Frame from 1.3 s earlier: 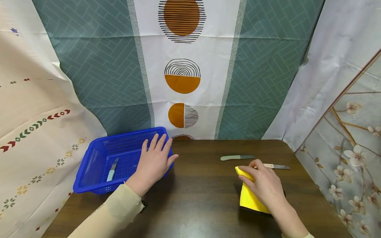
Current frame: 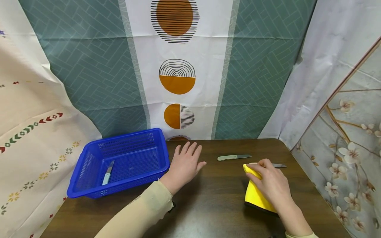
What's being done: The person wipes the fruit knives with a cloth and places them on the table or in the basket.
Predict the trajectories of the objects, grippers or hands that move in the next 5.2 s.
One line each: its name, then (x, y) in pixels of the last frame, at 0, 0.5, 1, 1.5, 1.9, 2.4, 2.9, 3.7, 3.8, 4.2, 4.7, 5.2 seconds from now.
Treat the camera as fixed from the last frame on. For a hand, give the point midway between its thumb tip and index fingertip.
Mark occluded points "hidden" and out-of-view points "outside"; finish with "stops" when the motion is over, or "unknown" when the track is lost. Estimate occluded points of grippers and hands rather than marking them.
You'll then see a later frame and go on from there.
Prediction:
green-handled fruit knife: (235, 157) (235, 157) (235, 157) (235, 157) (235, 157) (235, 157) (233, 156) (227, 159) (226, 158) (224, 162) (220, 163) (215, 163)
left hand: (202, 155) (211, 155) (220, 155) (224, 158) (227, 161) (227, 164) (224, 165) (218, 166) (218, 165) (216, 166) (213, 166) (208, 167)
right hand: (246, 171) (251, 169) (254, 169) (255, 170) (255, 170) (255, 170) (255, 171) (253, 171) (253, 171) (253, 172) (250, 171) (246, 169)

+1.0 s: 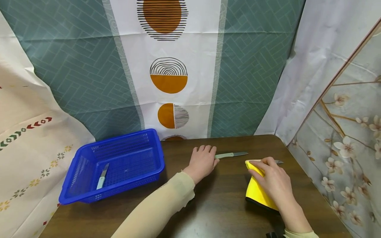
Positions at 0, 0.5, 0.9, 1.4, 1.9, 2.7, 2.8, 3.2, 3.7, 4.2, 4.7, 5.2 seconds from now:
green-handled fruit knife: (231, 155) (231, 155) (231, 155) (231, 155) (229, 154) (223, 157) (222, 157) (220, 161) (216, 162) (210, 162) (203, 162) (194, 163)
yellow cloth: (257, 188) (258, 188) (258, 189) (258, 189) (258, 190) (258, 190) (257, 190) (257, 190) (255, 190) (250, 188) (243, 186) (234, 183)
left hand: (215, 154) (220, 157) (223, 159) (223, 162) (220, 164) (214, 165) (214, 164) (212, 165) (209, 165) (203, 167) (196, 167) (187, 167)
right hand: (249, 167) (250, 168) (251, 168) (250, 168) (250, 169) (249, 169) (249, 170) (248, 170) (246, 169) (241, 167) (232, 165) (224, 162)

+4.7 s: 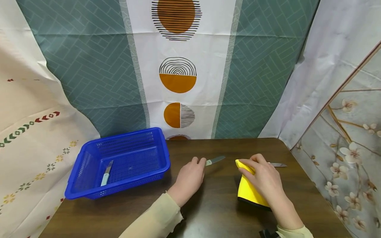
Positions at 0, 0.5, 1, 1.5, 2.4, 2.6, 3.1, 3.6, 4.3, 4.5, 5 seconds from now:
green-handled fruit knife: (209, 163) (200, 163) (195, 164) (193, 162) stops
yellow cloth: (249, 187) (241, 184) (231, 181) (221, 179) (214, 182) (213, 183) (216, 181) (219, 180) (222, 179) (223, 179) (227, 179)
left hand: (202, 167) (193, 167) (188, 168) (186, 167) (187, 167) (187, 167) (187, 167) (187, 166) stops
right hand: (239, 166) (231, 163) (220, 160) (209, 160) (200, 164) (200, 165) (203, 163) (206, 161) (211, 159) (212, 159) (217, 158)

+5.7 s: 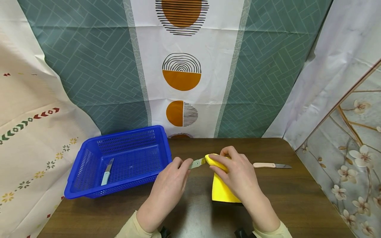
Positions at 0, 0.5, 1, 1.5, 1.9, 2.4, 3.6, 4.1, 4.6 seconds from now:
yellow cloth: (222, 184) (219, 186) (218, 187) (220, 185) (224, 184) (226, 182) (232, 181) stops
right hand: (209, 163) (205, 166) (204, 167) (207, 165) (212, 162) (216, 160) (223, 158) stops

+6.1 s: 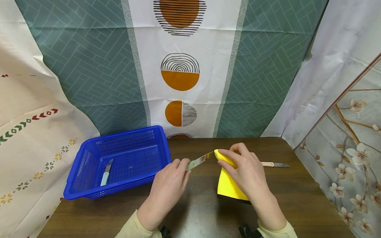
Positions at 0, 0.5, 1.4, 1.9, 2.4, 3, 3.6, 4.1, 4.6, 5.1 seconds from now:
yellow cloth: (229, 181) (222, 183) (217, 187) (218, 187) (221, 184) (225, 183) (228, 181) (229, 181) (223, 182) (218, 186)
right hand: (218, 158) (209, 163) (202, 168) (204, 167) (208, 165) (214, 161) (218, 159) (220, 157) (211, 162) (205, 166)

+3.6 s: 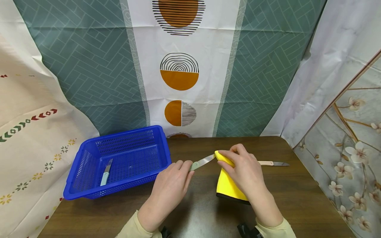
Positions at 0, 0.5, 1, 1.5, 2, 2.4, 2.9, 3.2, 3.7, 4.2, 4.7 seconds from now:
yellow cloth: (227, 180) (229, 180) (223, 181) (218, 185) (217, 187) (217, 186) (219, 185) (221, 184) (223, 182) stops
right hand: (218, 158) (219, 157) (211, 161) (204, 165) (202, 166) (203, 166) (206, 165) (208, 163) (211, 162) (212, 161) (214, 160)

